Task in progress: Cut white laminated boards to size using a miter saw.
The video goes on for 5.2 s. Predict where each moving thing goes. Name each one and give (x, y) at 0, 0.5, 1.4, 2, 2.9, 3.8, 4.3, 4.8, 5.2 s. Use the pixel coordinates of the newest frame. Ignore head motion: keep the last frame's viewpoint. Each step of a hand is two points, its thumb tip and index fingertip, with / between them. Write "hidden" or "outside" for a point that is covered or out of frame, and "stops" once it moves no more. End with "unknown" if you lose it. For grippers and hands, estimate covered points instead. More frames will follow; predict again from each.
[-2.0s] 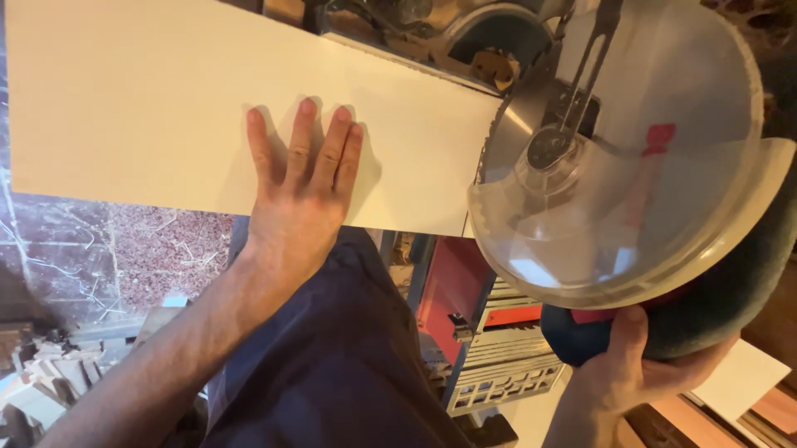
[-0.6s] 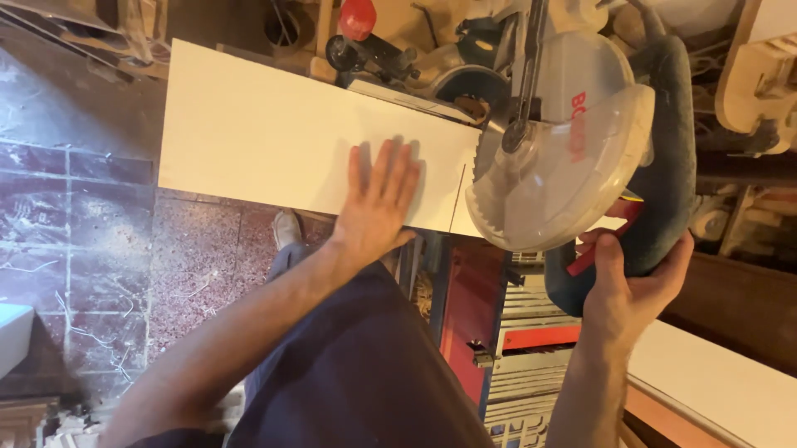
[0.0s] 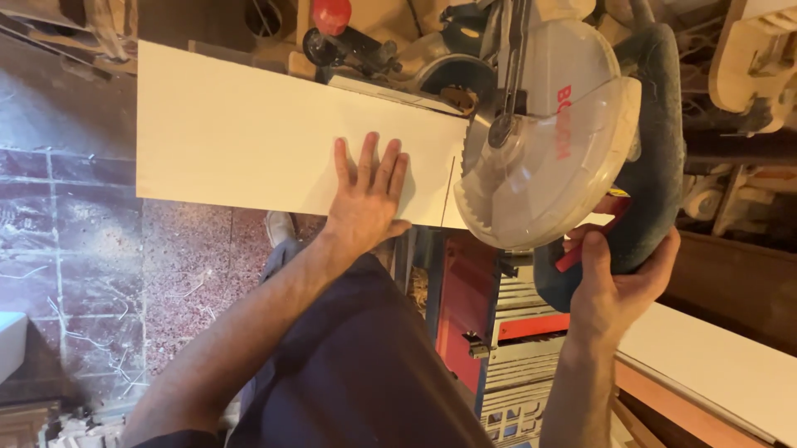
miter saw head with clear blade guard and blue handle: (570, 156) (555, 160) (567, 149) (555, 151) (547, 156) (609, 147) (692, 165) (742, 126) (689, 86)
white laminated board: (296, 139) (291, 141) (293, 139) (290, 139) (293, 140) (299, 150) (315, 158) (330, 163) (323, 168)
left hand: (406, 227)/(403, 153) (405, 229)/(403, 155) (380, 186)/(404, 153) (384, 183)/(403, 152) (381, 187)/(403, 154) (385, 190)/(405, 159) (383, 198)/(414, 162) (392, 210)/(421, 164) (389, 239)/(418, 170)
right hand: (593, 228)/(625, 215) (570, 236)/(608, 216) (590, 227)/(607, 206) (571, 233)/(599, 210) (547, 238)/(583, 218) (652, 227)/(663, 195) outside outside (546, 241)/(520, 236)

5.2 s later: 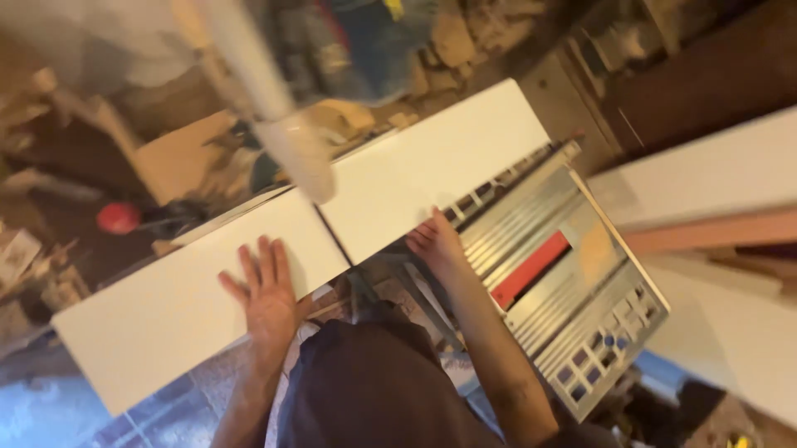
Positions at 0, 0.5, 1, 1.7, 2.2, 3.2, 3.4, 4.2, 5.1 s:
miter saw head with clear blade guard and blue handle: (293, 68) (293, 68) (293, 68) (293, 68) (293, 68) (309, 126) (333, 157) (333, 175) (333, 169)
white laminated board: (205, 299) (239, 279) (203, 302) (213, 295) (202, 302) (191, 313) (181, 314) (171, 314) (178, 311)
longer white laminated board: (430, 168) (442, 165) (611, 306) (579, 351) (562, 355) stops
left hand: (311, 303)/(279, 245) (314, 303)/(285, 246) (290, 297)/(272, 245) (287, 298)/(273, 245) (290, 302)/(268, 249) (288, 314)/(265, 253) (273, 300)/(261, 257) (263, 298)/(255, 259) (267, 294)/(260, 255)
right hand: (432, 210)/(421, 218) (467, 193)/(458, 196) (612, 368)/(599, 365) (567, 390)/(562, 403) (614, 265)/(594, 289) (299, 151)/(307, 111) (370, 219)/(378, 187) (363, 243)/(367, 209) (364, 241)/(371, 205)

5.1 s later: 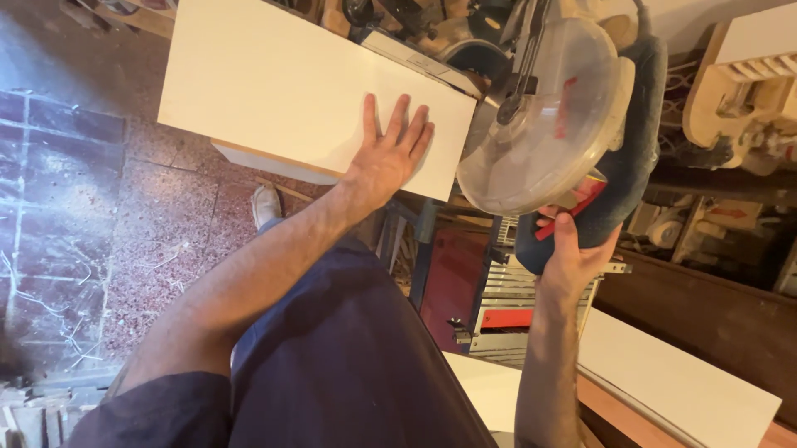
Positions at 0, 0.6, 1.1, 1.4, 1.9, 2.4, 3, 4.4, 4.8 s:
left hand: (397, 162)/(431, 129) (398, 162)/(438, 133) (401, 160)/(436, 132) (391, 167)/(436, 130) (378, 181)/(434, 127) (390, 151)/(439, 124) (395, 152)/(440, 121) stops

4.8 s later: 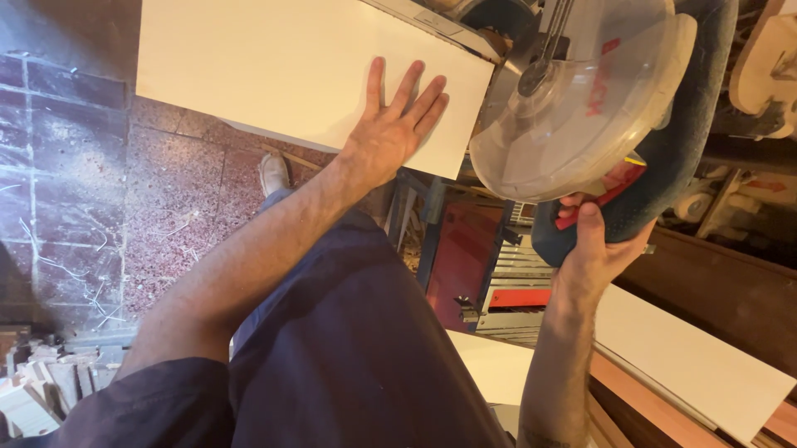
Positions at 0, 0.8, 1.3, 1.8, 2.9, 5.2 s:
miter saw head with clear blade guard and blue handle: (600, 103) (607, 100) (602, 102) (647, 90) (598, 98) outside
white laminated board: (311, 75) (310, 72) (313, 73) (311, 71) (311, 74) (280, 171)
left hand: (400, 126)/(448, 95) (399, 128)/(446, 96) (399, 130)/(448, 95) (391, 127)/(446, 95) (399, 124)/(447, 93) (230, 413)/(199, 327)
right hand: (589, 199)/(626, 178) (595, 200)/(642, 174) (589, 199)/(629, 173) (642, 192)/(670, 176) (584, 199)/(626, 181) (406, 330)/(394, 271)

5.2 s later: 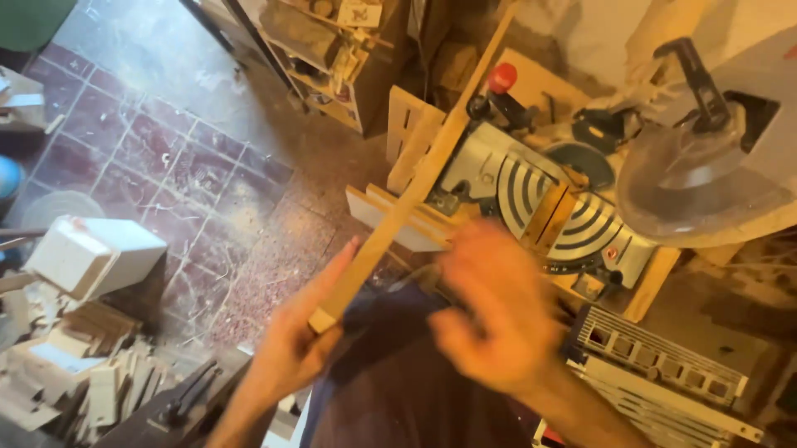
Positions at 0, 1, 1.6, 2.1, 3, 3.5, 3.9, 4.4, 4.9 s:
white laminated board: (417, 187) outside outside outside outside outside outside outside hidden
longer white laminated board: (529, 397) (529, 397) (529, 397) (529, 397) (529, 397) (529, 397) (529, 397) (529, 397) outside
left hand: (339, 318)/(350, 250) outside outside outside outside outside outside (406, 440)/(418, 435) (458, 445)/(464, 432)
right hand: (463, 303)/(465, 257) (36, 384)/(62, 375) outside outside outside outside outside outside outside

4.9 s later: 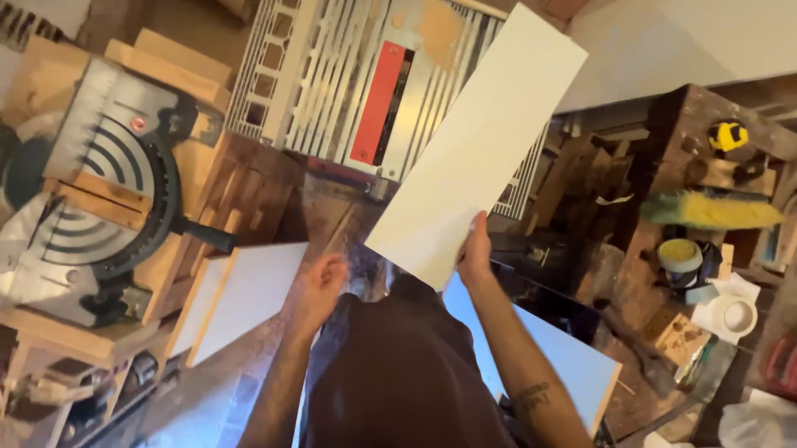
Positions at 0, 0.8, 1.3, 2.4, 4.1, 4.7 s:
longer white laminated board: (479, 147) (336, 77) (181, 326) (76, 320) (32, 335) (21, 338)
left hand: (346, 271)/(343, 259) (111, 285)/(64, 197) (23, 446)/(15, 379) (4, 434)/(0, 429) (83, 294)/(52, 259) (82, 296)/(47, 269)
right hand: (483, 211)/(462, 219) (678, 194)/(706, 171) (350, 297)/(366, 282) (176, 226)/(82, 204) unknown

